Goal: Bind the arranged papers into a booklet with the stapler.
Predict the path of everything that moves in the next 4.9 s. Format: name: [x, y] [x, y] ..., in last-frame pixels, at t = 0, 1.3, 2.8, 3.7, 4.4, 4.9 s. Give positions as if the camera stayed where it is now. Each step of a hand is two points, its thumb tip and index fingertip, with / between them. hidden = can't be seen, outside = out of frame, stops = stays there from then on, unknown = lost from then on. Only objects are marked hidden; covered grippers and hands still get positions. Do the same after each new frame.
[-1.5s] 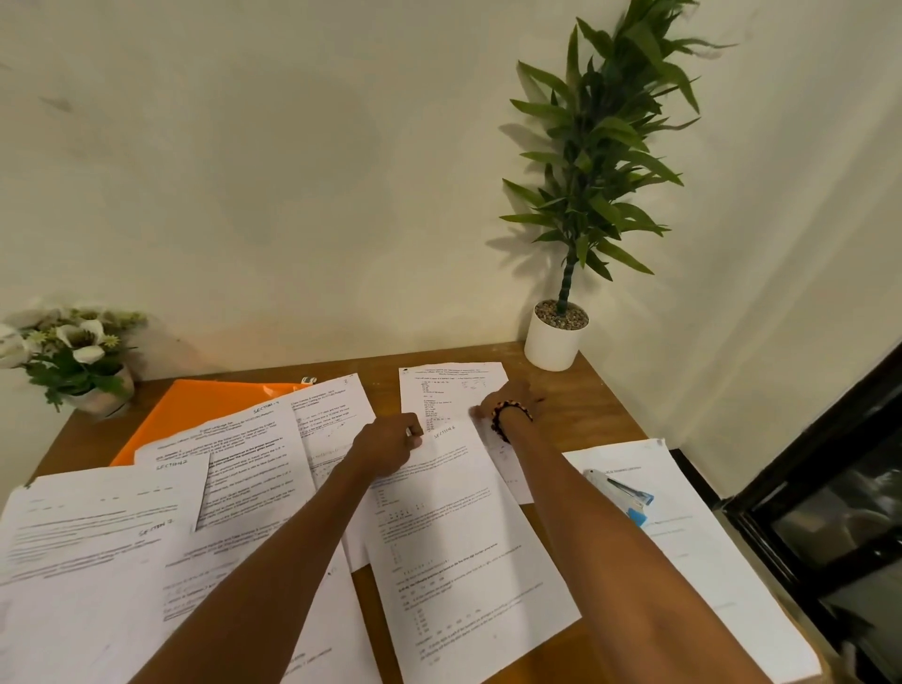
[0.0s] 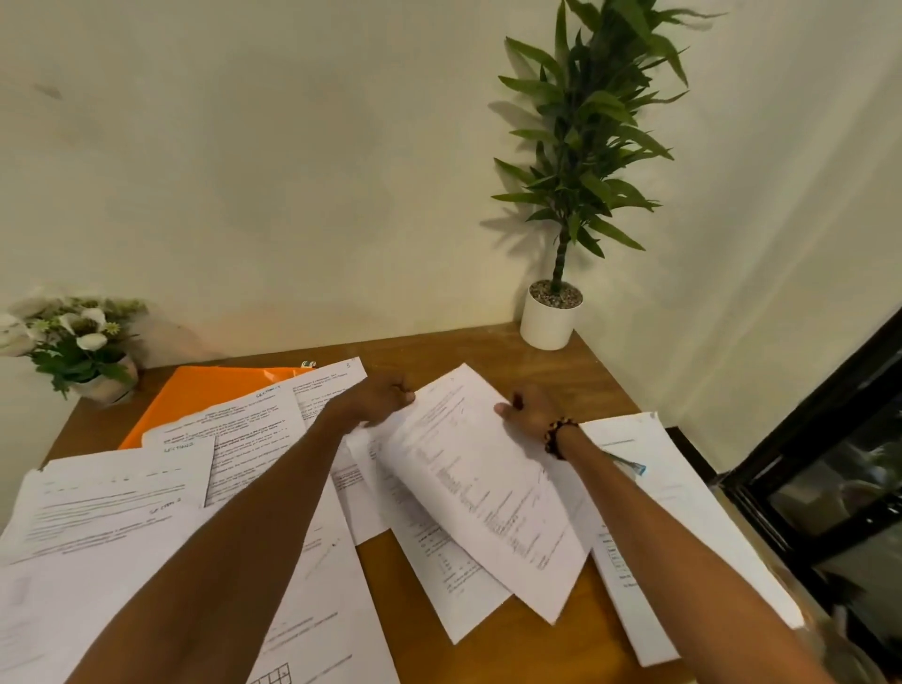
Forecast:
stack of printed papers: [440, 564] [367, 558] [283, 596] [254, 625] [301, 586] [305, 583]
sheet with dense bold text: [247, 437] [247, 437] [250, 409] [337, 529] hidden hidden
printed sheet with paragraphs: [335, 402] [335, 402] [335, 402] [335, 402] [335, 402] [318, 429]
left hand: [414, 397]/[412, 402] [341, 452]/[340, 455] [246, 483]/[255, 481] [250, 477]/[264, 467] [255, 479]/[273, 462] [257, 481]/[266, 459]
right hand: [497, 402]/[518, 409] [376, 392]/[387, 393] [335, 378]/[325, 379] [346, 423]/[352, 423] [344, 414]/[365, 408] [347, 408]/[358, 405]

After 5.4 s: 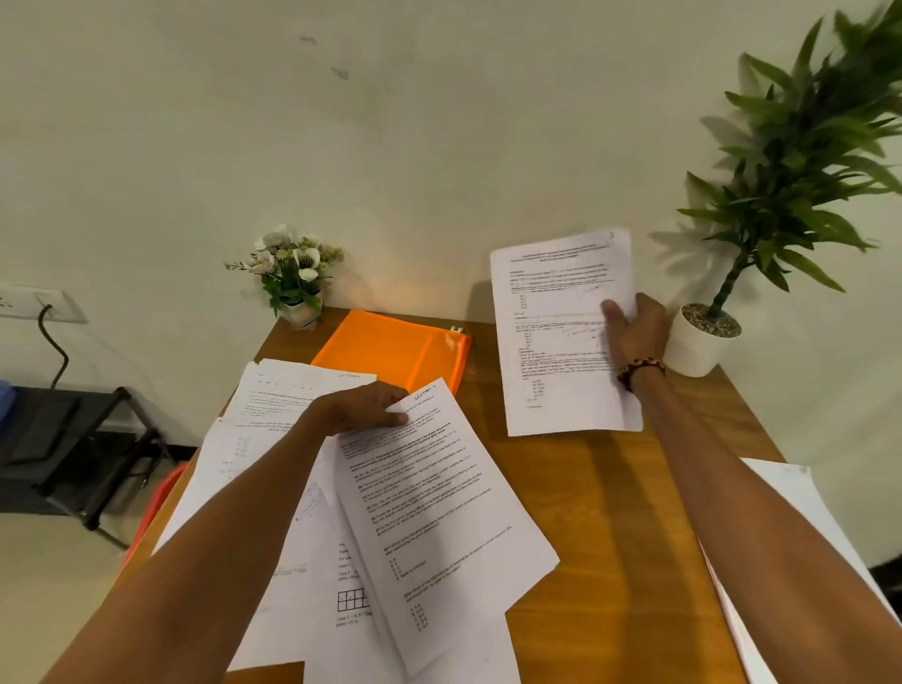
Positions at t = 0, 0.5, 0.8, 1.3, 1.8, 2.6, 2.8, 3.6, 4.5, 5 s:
stack of printed papers: [437, 522] [402, 550] [448, 506] [459, 504] [398, 538] [369, 553] [372, 552] [360, 543] [372, 546] [355, 559]
printed sheet with paragraphs: [567, 334] [458, 496] hidden hidden hidden hidden hidden hidden hidden hidden
lightly printed question sheet: [282, 395] [282, 395] [282, 395] [282, 395] [282, 395] [287, 396] [291, 388] [445, 355] [367, 553] hidden
printed sheet with grid diagram: [350, 592] [350, 592] [350, 592] [350, 592] [350, 592] [350, 592] [350, 592] [350, 592] [350, 592] outside
left hand: [412, 417]/[418, 417] [406, 417]/[412, 414] [430, 392]/[439, 403] [436, 398]/[439, 383] [358, 422]/[359, 394] [328, 451]/[327, 422] [326, 452]/[328, 423] [320, 440]/[328, 424] [342, 440]/[359, 425] [334, 450]/[350, 437]
right hand: [606, 302]/[614, 319] [463, 432]/[469, 417] [459, 442]/[468, 420] [476, 436]/[472, 417] [433, 402]/[442, 435] [344, 395]/[356, 395] [362, 386]/[365, 398] [478, 255]/[486, 261] [393, 411]/[411, 431] [432, 459]/[450, 466]

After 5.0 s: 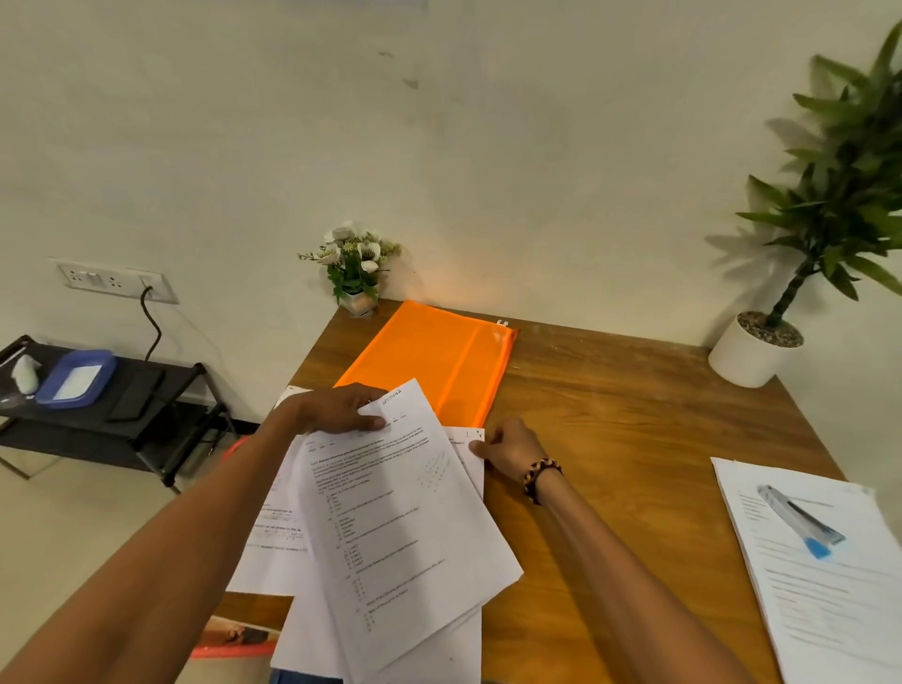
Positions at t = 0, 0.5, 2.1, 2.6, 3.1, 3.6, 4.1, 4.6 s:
stack of printed papers: [399, 525] [409, 514] [458, 521] [466, 548] [476, 578] [501, 522] [499, 544] [485, 539]
printed sheet with grid diagram: [448, 649] [544, 440] hidden [670, 467] [588, 528] [528, 522] hidden hidden
faintly printed sheet: [275, 522] [275, 522] [275, 522] [275, 522] [275, 522] [275, 522] [332, 500] [337, 510]
left hand: [385, 424]/[400, 415] [405, 413]/[420, 405] [466, 423]/[474, 407] unknown
right hand: [473, 442]/[490, 449] [606, 394]/[605, 395] unknown

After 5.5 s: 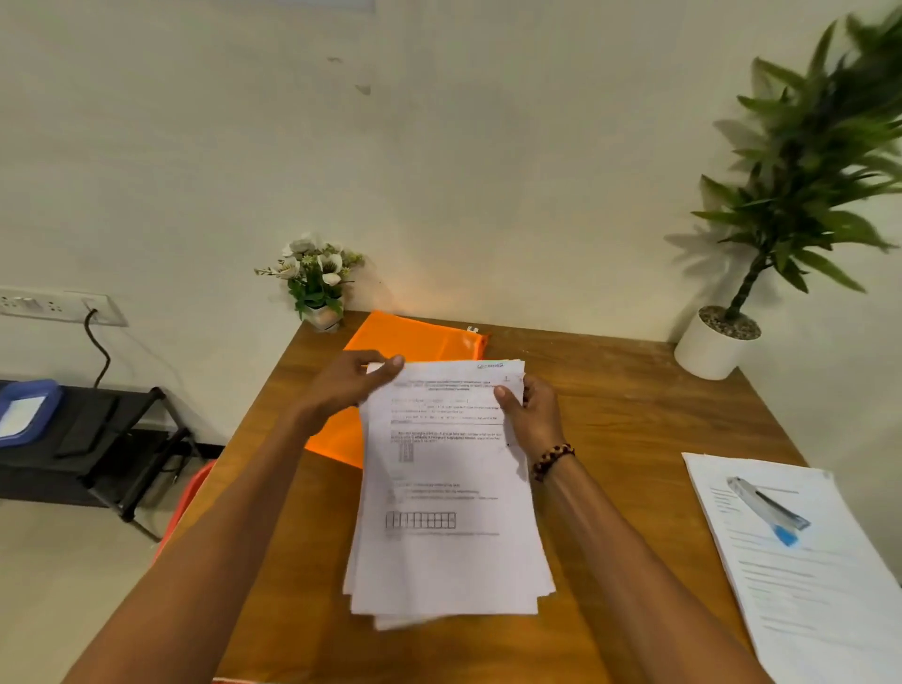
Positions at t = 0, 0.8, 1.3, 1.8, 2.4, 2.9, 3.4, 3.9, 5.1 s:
stack of printed papers: [448, 487] [517, 338] [537, 373] [537, 379] [540, 382] [525, 383] [549, 379] [553, 378] [559, 383]
left hand: [406, 360]/[400, 376] [493, 313]/[489, 291] [519, 320]/[512, 303] [512, 343]/[508, 339] [490, 335]/[451, 270] [456, 355]/[459, 352] [500, 397]/[500, 376] [475, 419]/[488, 387] [488, 381]/[489, 372]
right hand: [497, 390]/[495, 378] [546, 344]/[552, 323] [580, 355]/[581, 335] [556, 395]/[559, 369] [588, 371]/[591, 374] [609, 378]/[604, 359] [588, 391]/[597, 377] [597, 405]/[604, 391] [627, 415]/[637, 399]

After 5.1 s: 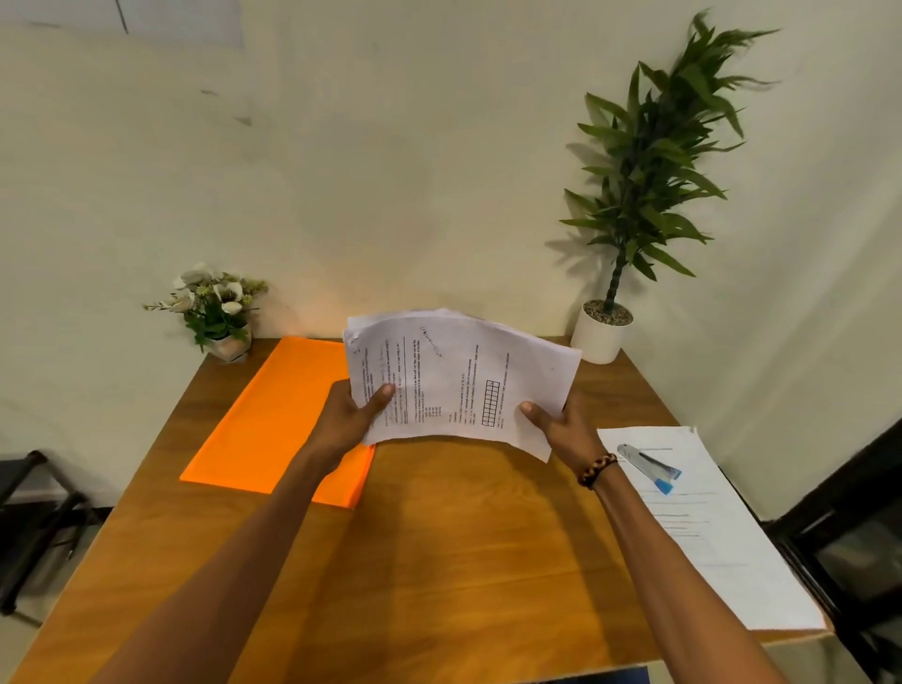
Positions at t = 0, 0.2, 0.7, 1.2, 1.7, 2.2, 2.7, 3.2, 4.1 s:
stack of printed papers: [458, 381] [457, 401] [457, 400] [457, 400] [461, 417] [448, 417] [460, 462] [472, 400] [462, 466]
left hand: [392, 387]/[394, 379] [408, 425]/[406, 407] [405, 383]/[401, 367] [404, 403]/[405, 388] [396, 410]/[399, 401] [411, 404]/[410, 393] [430, 427]/[436, 409] [433, 353]/[439, 354] [425, 366]/[436, 367]
right hand: [517, 401]/[528, 386] [502, 439]/[510, 417] [516, 394]/[517, 381] [513, 406]/[521, 395] [517, 416]/[530, 413] [477, 456]/[490, 449] [506, 447]/[500, 428] [499, 395]/[500, 375] [482, 482]/[491, 459]

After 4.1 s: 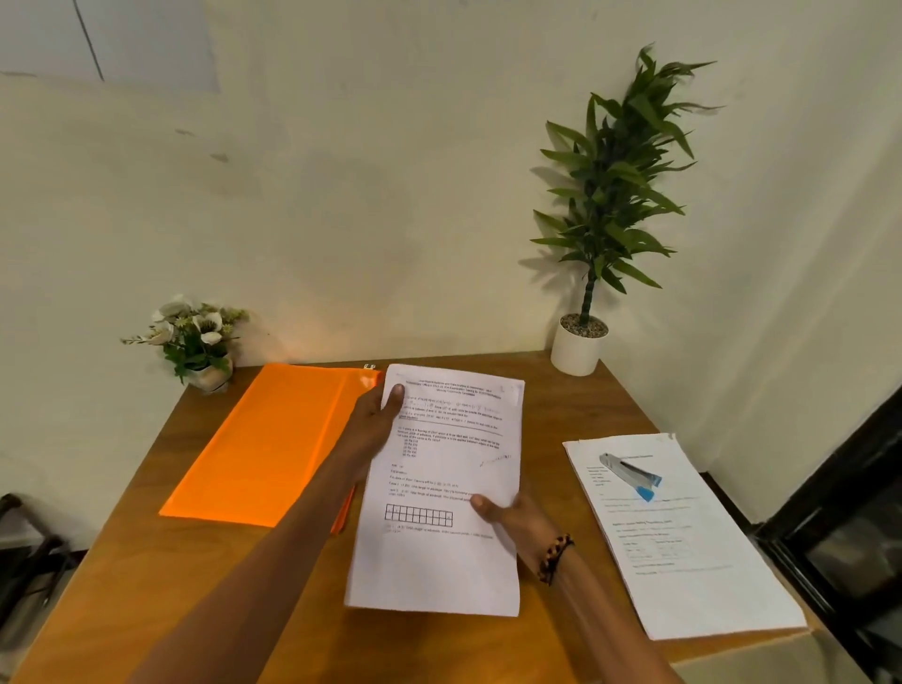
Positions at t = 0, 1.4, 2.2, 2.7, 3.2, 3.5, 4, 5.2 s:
stack of printed papers: [444, 484] [466, 566] [454, 588] [448, 593] stops
silver and blue stapler: [630, 475] hidden [540, 450] [525, 458] [526, 459] [532, 458] [535, 468] [527, 469]
left hand: [403, 386]/[415, 387] [502, 461]/[504, 469] [511, 489]/[516, 491] [513, 495]/[514, 504] [508, 495]/[511, 503] [506, 492]/[511, 500] [506, 490]/[510, 497] [505, 493]/[503, 498]
right hand: [464, 499]/[474, 476] [604, 467]/[620, 438] [541, 443]/[534, 439] [522, 452]/[518, 448] [528, 450]/[520, 450] [534, 449]/[526, 446] [539, 462]/[530, 458] [531, 461]/[525, 467]

